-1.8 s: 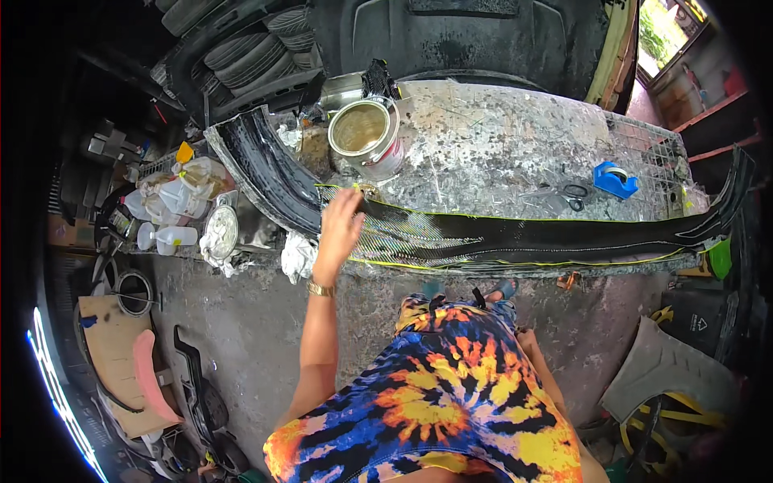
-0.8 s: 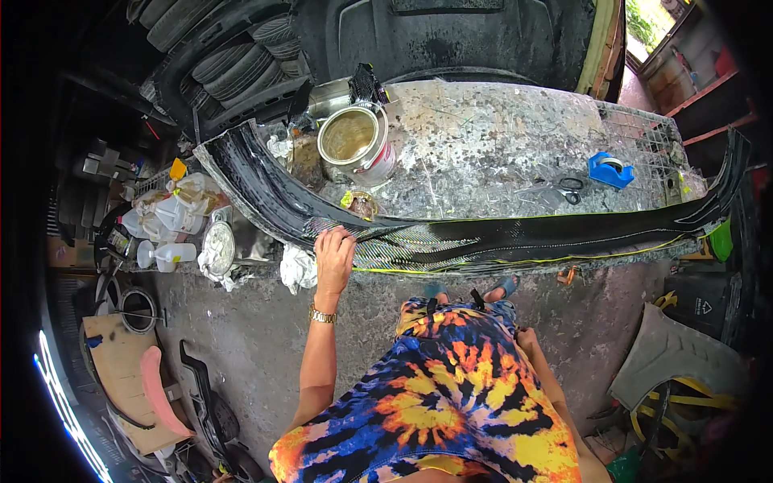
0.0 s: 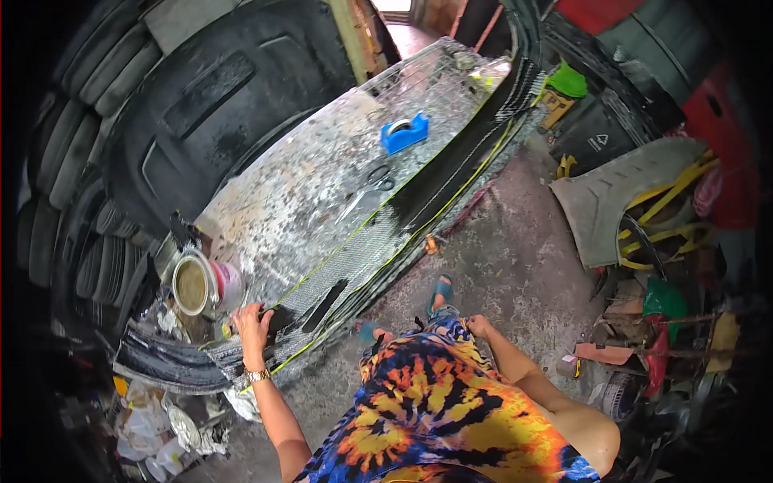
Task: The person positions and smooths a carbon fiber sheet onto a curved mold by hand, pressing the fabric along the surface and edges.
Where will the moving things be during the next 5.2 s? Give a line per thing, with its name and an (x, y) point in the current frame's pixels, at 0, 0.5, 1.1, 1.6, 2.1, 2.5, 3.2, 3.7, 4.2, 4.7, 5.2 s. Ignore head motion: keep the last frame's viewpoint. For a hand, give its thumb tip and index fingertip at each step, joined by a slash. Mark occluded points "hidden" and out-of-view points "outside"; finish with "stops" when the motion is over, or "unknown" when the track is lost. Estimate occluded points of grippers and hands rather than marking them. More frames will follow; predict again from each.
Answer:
carbon fiber sheet with yellow edges: (389, 232) (384, 206) (395, 205) (406, 203) (455, 162) (465, 151) (479, 139) (481, 137) (480, 135) (492, 125) (480, 136)
left hand: (270, 314)/(261, 306) (316, 258)/(305, 251) (452, 141)/(441, 120) (464, 137)/(449, 112) (474, 117)/(462, 111) (474, 121)/(461, 118) (520, 102)/(505, 91) (521, 98)/(505, 85) (521, 104)/(510, 91) (508, 90)/(500, 78) (495, 75)/(490, 75)
right hand: (464, 323)/(465, 327) (517, 301)/(514, 302) (523, 272)/(523, 277) (547, 229)/(545, 234) (515, 80)/(512, 75) (496, 60)/(490, 56) (499, 62)/(492, 60) (495, 60)/(493, 58) (497, 60)/(494, 59) (521, 54)/(520, 52) (523, 92)/(528, 99)

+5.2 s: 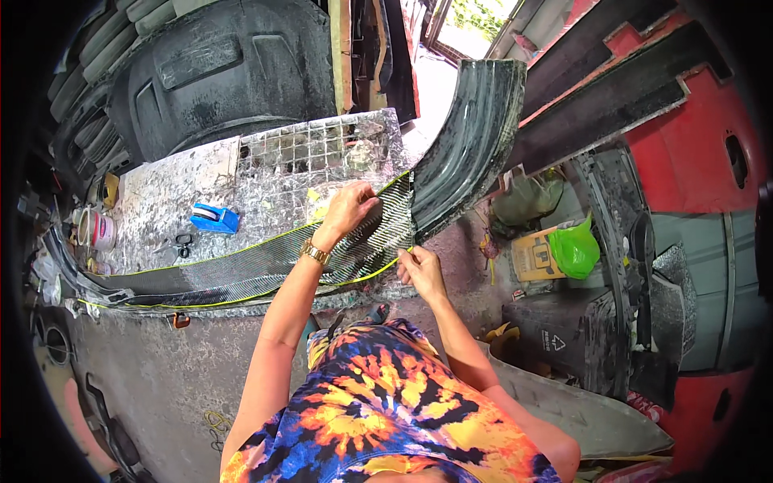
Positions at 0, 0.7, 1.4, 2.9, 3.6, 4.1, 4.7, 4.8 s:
carbon fiber sheet with yellow edges: (223, 279) (221, 279) (221, 281) (214, 281) (212, 282) (209, 283) stops
left hand: (376, 201)/(370, 198) (368, 257)/(367, 237) (376, 265)/(370, 237) (372, 265)/(371, 252) (356, 279)/(342, 251) (353, 281)/(341, 254) (341, 283)/(328, 259) (340, 285)/(327, 261)
right hand: (399, 250)/(401, 263) (398, 239)/(399, 253) (401, 188)/(396, 170) (399, 257)/(383, 227) (409, 253)/(385, 223) (393, 267)/(376, 238) (340, 216)/(340, 208) (341, 226)/(337, 215)

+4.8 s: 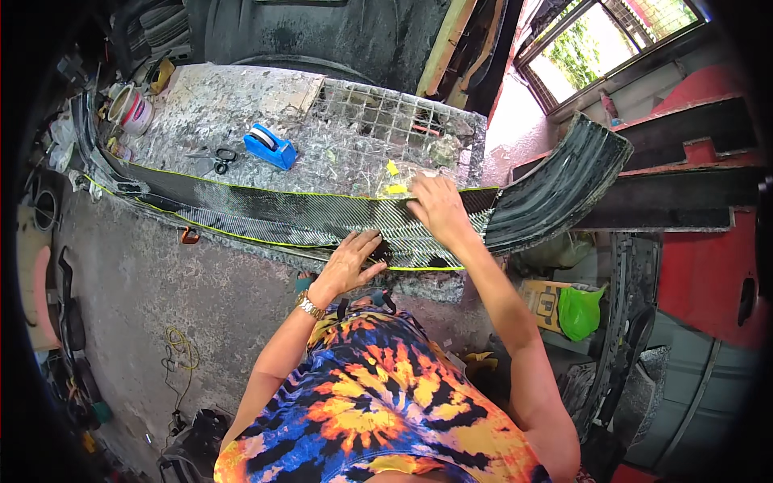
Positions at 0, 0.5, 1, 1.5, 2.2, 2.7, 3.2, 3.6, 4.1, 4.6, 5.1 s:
carbon fiber sheet with yellow edges: (242, 213) (238, 207) (233, 208) (234, 207) (244, 210) (244, 211) (239, 211) (253, 212) (268, 214) (254, 213) (260, 216)
left hand: (383, 265)/(379, 237) (377, 228)/(382, 178) (363, 241)/(371, 211) (364, 256)/(371, 230) (363, 246)/(363, 229) (375, 250)/(375, 213) (383, 250)/(378, 209) (376, 245)/(369, 220) (387, 271)/(382, 284) (403, 259)/(420, 276) (412, 252)/(429, 265)
right hand: (411, 210)/(412, 199) (394, 278)/(397, 243) (389, 272)/(396, 238) (374, 267)/(381, 235) (410, 259)/(413, 235) (418, 211)/(421, 202) (428, 207)/(437, 202) (431, 206)/(437, 197) (457, 197)/(462, 190) (446, 207)/(449, 195) (446, 200)/(453, 190)

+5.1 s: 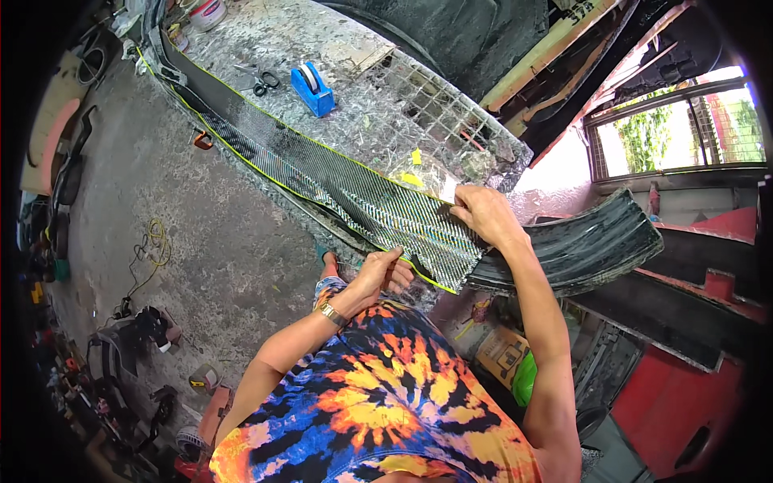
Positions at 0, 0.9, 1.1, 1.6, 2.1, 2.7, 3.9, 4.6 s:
left hand: (399, 246)/(410, 267) (411, 251)/(417, 268) (412, 252)/(418, 267) (417, 254)/(420, 267) (400, 265)/(390, 267) (390, 257)/(393, 224) (391, 254)/(397, 226) (368, 233)/(368, 211)
right hand: (454, 210)/(465, 203) (463, 207)/(475, 198) (461, 208)/(470, 193) (445, 284)/(442, 267) (455, 277)/(456, 275) (449, 281)/(452, 274) (423, 274)/(433, 237) (429, 272)/(437, 239)

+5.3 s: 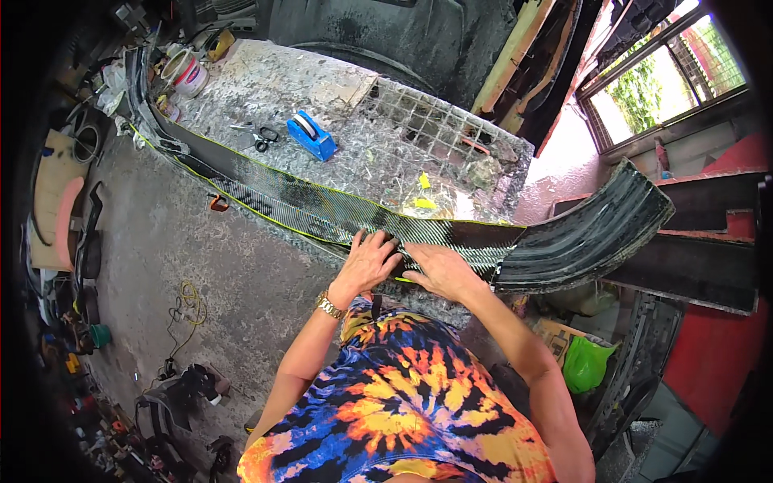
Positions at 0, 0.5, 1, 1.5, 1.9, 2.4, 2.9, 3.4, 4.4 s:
left hand: (397, 256)/(395, 241) (374, 243)/(367, 227) (397, 261)/(391, 239) (432, 270)/(430, 249) (451, 283)/(460, 259) (452, 292)/(463, 260) (418, 257)/(430, 237) unknown
right hand: (407, 275)/(411, 245) (407, 275)/(411, 249) (423, 278)/(428, 255) (467, 275)/(470, 255) (476, 280)/(470, 253) (491, 289)/(482, 261) (489, 293)/(482, 260) (489, 297)/(481, 262) (492, 265)/(485, 270)

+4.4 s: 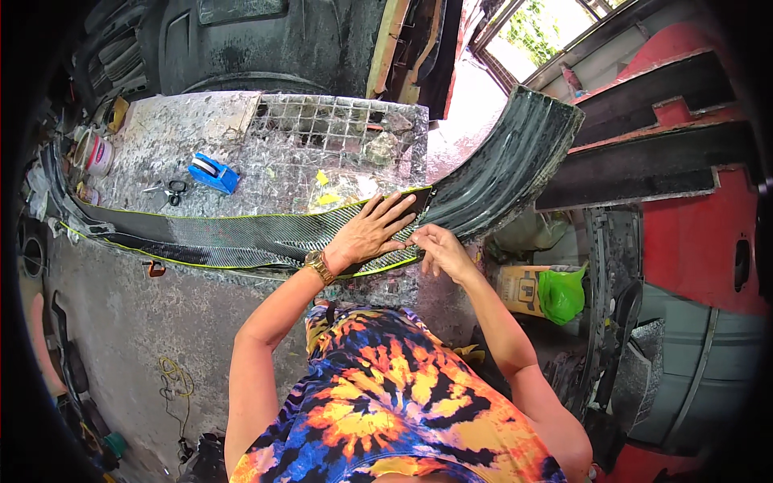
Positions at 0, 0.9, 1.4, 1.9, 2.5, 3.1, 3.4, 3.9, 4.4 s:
carbon fiber sheet with yellow edges: (211, 242) (210, 238) (191, 239) (189, 239) (188, 210) stops
left hand: (405, 248)/(414, 213) (378, 263)/(387, 224) (397, 243)/(406, 200) (365, 322)/(388, 305) (309, 351)/(322, 361) (284, 356)/(288, 371) (233, 375)/(253, 386) (148, 377)/(157, 386) (110, 332)/(114, 335)
right hand: (415, 234)/(412, 242) (418, 231)/(413, 238) (409, 231)/(404, 240) (428, 227)/(423, 239) (346, 322)/(338, 324) (287, 352)/(282, 354) (245, 363)/(246, 365) (162, 362)/(175, 365) (141, 344)/(142, 342)

